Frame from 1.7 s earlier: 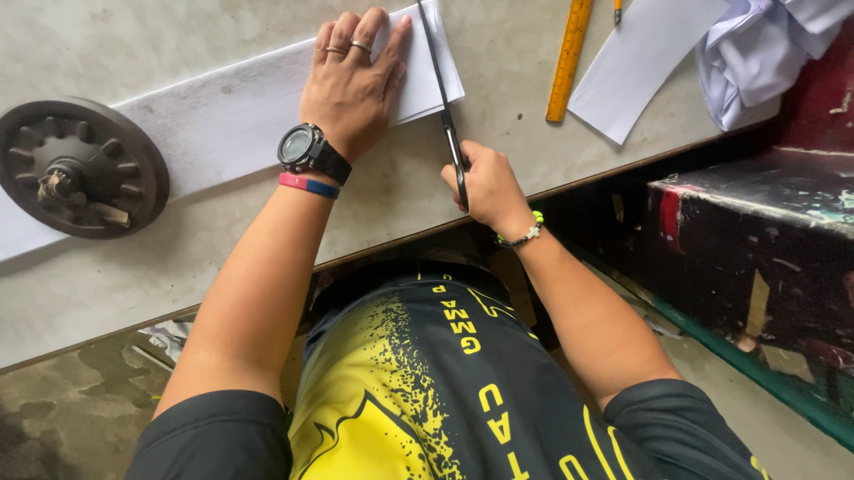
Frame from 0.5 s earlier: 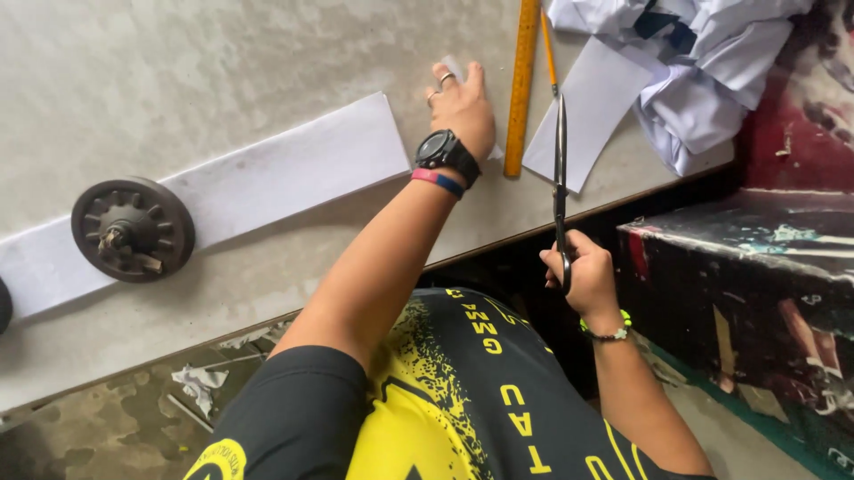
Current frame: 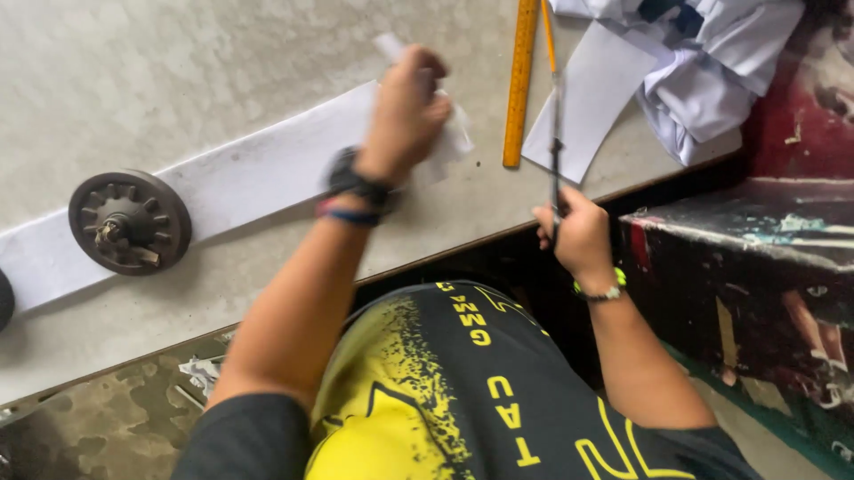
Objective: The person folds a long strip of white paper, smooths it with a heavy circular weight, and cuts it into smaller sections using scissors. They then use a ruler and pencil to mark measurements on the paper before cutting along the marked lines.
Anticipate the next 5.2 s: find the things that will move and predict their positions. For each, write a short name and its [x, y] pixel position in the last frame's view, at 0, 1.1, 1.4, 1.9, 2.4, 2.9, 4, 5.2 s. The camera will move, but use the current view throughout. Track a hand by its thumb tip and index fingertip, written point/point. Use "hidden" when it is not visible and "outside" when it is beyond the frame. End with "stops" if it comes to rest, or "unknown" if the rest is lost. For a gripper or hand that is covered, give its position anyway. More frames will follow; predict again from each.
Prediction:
black scissors: [556, 160] [463, 128] stops
orange ruler: [520, 77] [520, 77] [520, 77] [520, 77] [520, 77] [530, 47] [322, 95] [257, 122]
white rectangular paper sheet: [590, 104] [590, 104] [590, 104] [596, 94] [509, 119] [351, 77] [329, 62] [160, 59]
left hand: [430, 102]/[442, 75] [204, 383]/[202, 386] [275, 366]/[271, 372] [323, 173]/[324, 153] [477, 173]/[451, 124] [348, 101]/[347, 92] [314, 93]/[333, 71] [164, 108]/[159, 72]

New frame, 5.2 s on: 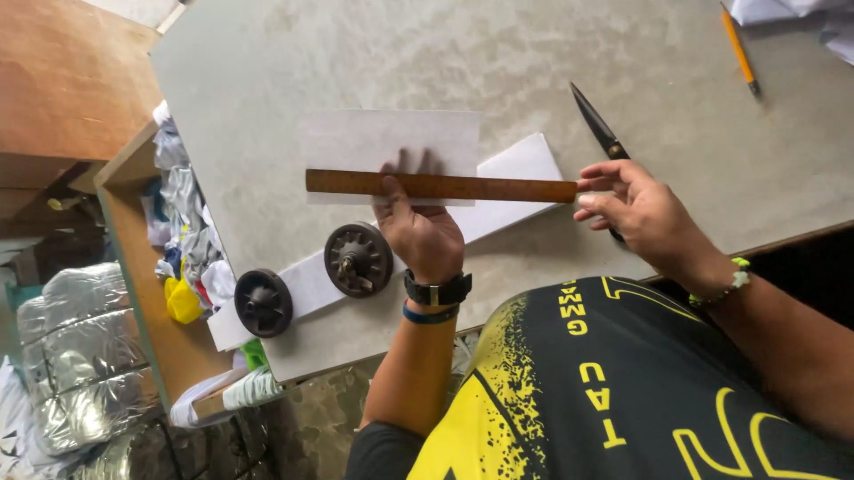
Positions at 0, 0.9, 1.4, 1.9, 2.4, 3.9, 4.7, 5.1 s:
orange ruler: [443, 187] [769, 90] [472, 168] [482, 211] [479, 212] [480, 217] stops
yellow pencil: [739, 49] hidden hidden hidden hidden hidden hidden [842, 67]
white rectangular paper sheet: [392, 157] [698, 85] stops
round metal weight with tied rag: [358, 260] [358, 260] [358, 260] [358, 260] [357, 259] [318, 288] stops
left hand: [389, 186]/[387, 163] [643, 97]/[605, 77] [455, 216]/[436, 190] [467, 229]/[453, 202] [358, 249]/[351, 248] [437, 239]/[448, 231] [432, 247]/[444, 237] [434, 247]/[445, 236]
right hand: [583, 199]/[582, 178] [723, 204]/[745, 187] [553, 244]/[547, 230] [541, 254]/[532, 211] [507, 248]/[519, 193] [517, 254]/[529, 204] [775, 90]/[808, 74] outside

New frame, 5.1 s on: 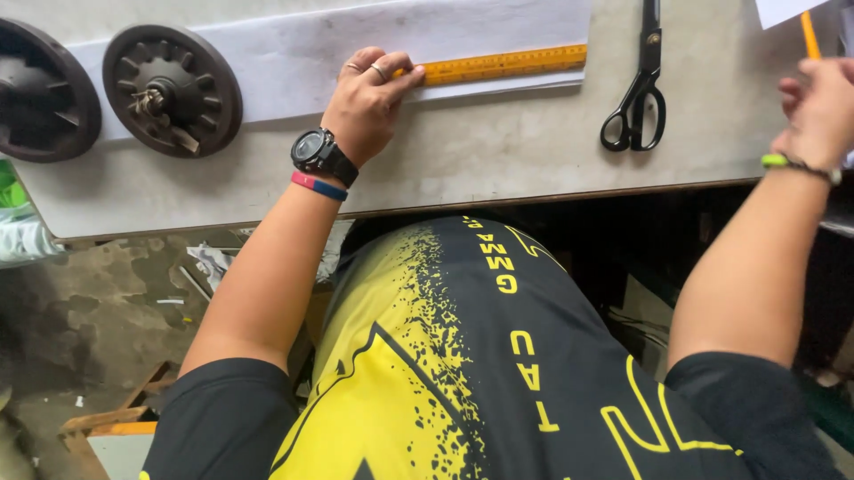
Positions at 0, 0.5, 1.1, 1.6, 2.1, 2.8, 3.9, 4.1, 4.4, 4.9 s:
orange ruler: [474, 67] [478, 67] [471, 67] [462, 64] [463, 64] [464, 65] [465, 65] [466, 65] [454, 20] outside
yellow pencil: [810, 36] [817, 115] [590, 126] [495, 93] [490, 95] [504, 96] [559, 107] [595, 97] [586, 98] [536, 63]
left hand: [400, 82]/[422, 70] [408, 83]/[425, 68] [398, 85]/[424, 68] [401, 84]/[422, 62] [403, 79]/[422, 62] [405, 83]/[423, 61] [403, 77]/[420, 59] [410, 72]/[420, 67] [384, 30]/[412, 19] [394, 9]/outside
right hand: [807, 64]/[823, 67] outside [620, 87]/[544, 121] [463, 86]/[464, 86] [461, 87]/[460, 86] [467, 87]/[470, 88] [526, 88]/[523, 82] [562, 80]/[565, 71] [553, 80]/[555, 72] [511, 47]/[506, 41]

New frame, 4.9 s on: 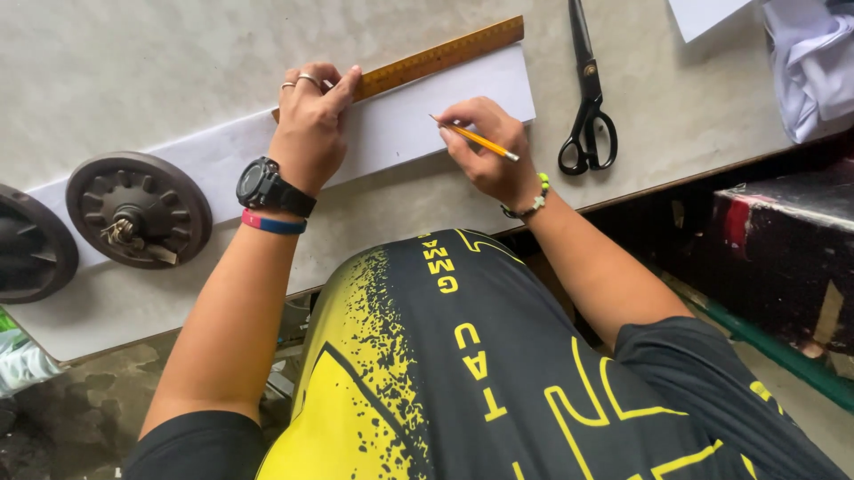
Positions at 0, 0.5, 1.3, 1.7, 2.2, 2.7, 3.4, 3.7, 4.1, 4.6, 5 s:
orange ruler: [400, 72] [340, 104] [375, 129] [374, 128] [373, 127] [374, 126] [370, 123] [370, 122] [357, 98] [373, 55] [393, 93]
yellow pencil: [475, 137] [473, 120] [474, 115] [473, 116] [473, 115] [429, 116] [401, 108] [398, 128] [500, 206] [474, 156] [474, 156]
left hand: [332, 96]/[356, 70] [362, 138]/[348, 134] [398, 176]/[370, 91] [398, 176]/[368, 90] [399, 176]/[369, 91] [399, 175]/[369, 90] [397, 175]/[368, 89] [397, 174]/[369, 90] [363, 172]/[358, 79] [355, 116]/[342, 84] [352, 117]/[371, 90]
right hand: [449, 126]/[442, 123] [441, 116]/[435, 107] [442, 113]/[440, 107] [444, 113]/[439, 108] [456, 112]/[439, 107] [413, 109]/[405, 103] [383, 105]/[375, 93] [382, 117]/[372, 109] [469, 200]/[456, 189] [447, 179]/[451, 150] [448, 178]/[453, 154]

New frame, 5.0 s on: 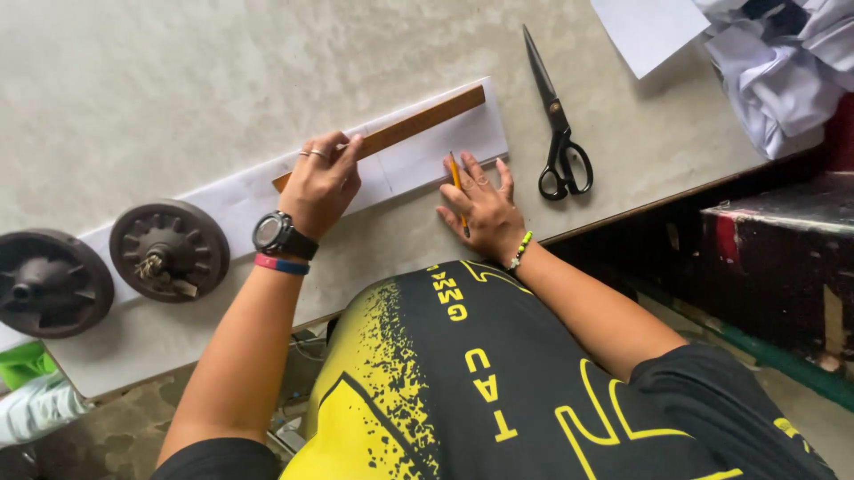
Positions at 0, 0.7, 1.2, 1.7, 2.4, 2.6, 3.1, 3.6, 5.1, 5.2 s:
orange ruler: [380, 139] [388, 126] [389, 126] [330, 161] [239, 274] [239, 274] [239, 274] [239, 274] [216, 243] [216, 246]
dark round ribbed metal weight: [51, 284] [51, 284] [51, 284] [51, 284] [51, 284] [51, 284] [57, 278] [23, 297] [16, 293] [16, 293]
left hand: [348, 162]/[362, 138] [357, 150]/[366, 124] [342, 155]/[367, 123] [314, 176]/[321, 160] [178, 253]/[143, 245] [195, 256]/[143, 247] [50, 273]/[14, 261] [79, 272]/[22, 270] [234, 258]/[206, 230] [234, 254]/[210, 225]
right hand: [436, 210]/[438, 189] [437, 209]/[441, 189] [439, 206]/[445, 191] [438, 209]/[438, 190] [437, 216]/[438, 199] [443, 213]/[442, 195] [449, 187]/[447, 178] [440, 198]/[445, 185] [429, 203]/[441, 189] [427, 204]/[438, 188]

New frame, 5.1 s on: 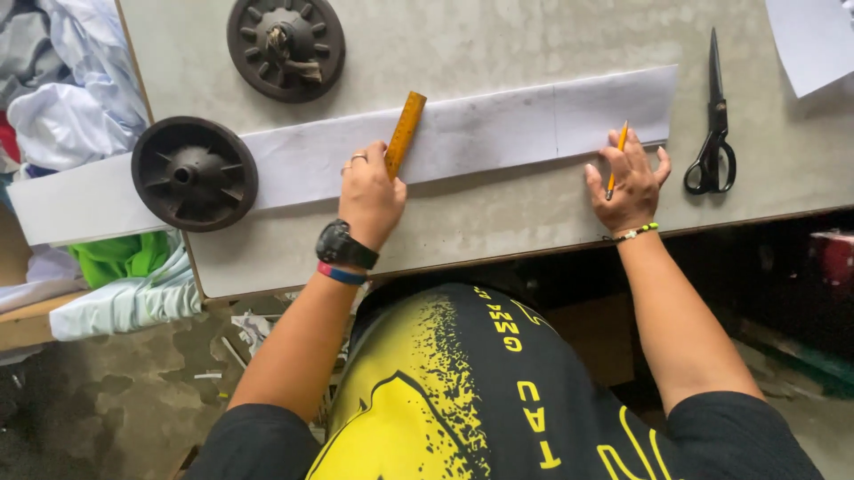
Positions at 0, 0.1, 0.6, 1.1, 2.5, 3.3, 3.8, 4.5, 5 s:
orange ruler: [390, 163] [389, 165] [382, 185] [382, 185] [407, 157] [442, 129] [452, 154] stops
yellow pencil: [618, 159] [616, 160] [615, 165] [608, 156] [612, 159] [644, 184] [644, 155] [651, 155] [652, 151]
round metal weight with tied rag: [286, 43] [286, 43] [286, 46] [432, 24] [650, 71] stops
left hand: [392, 184]/[383, 148] [392, 180]/[388, 144] [294, 42]/[268, 21] [431, 40]/[417, 27] [441, 126]/[427, 105] [461, 142]/[466, 120] [452, 153]/[465, 147] [461, 151]/[470, 144] [461, 149]/[468, 144]
right hand: [587, 167]/[601, 156] [586, 167]/[600, 155] [588, 169]/[601, 156] [586, 165]/[596, 150] [593, 167]/[602, 144] [619, 184]/[627, 173] [634, 153]/[631, 130] [638, 142]/[640, 130] [638, 139]/[640, 116]

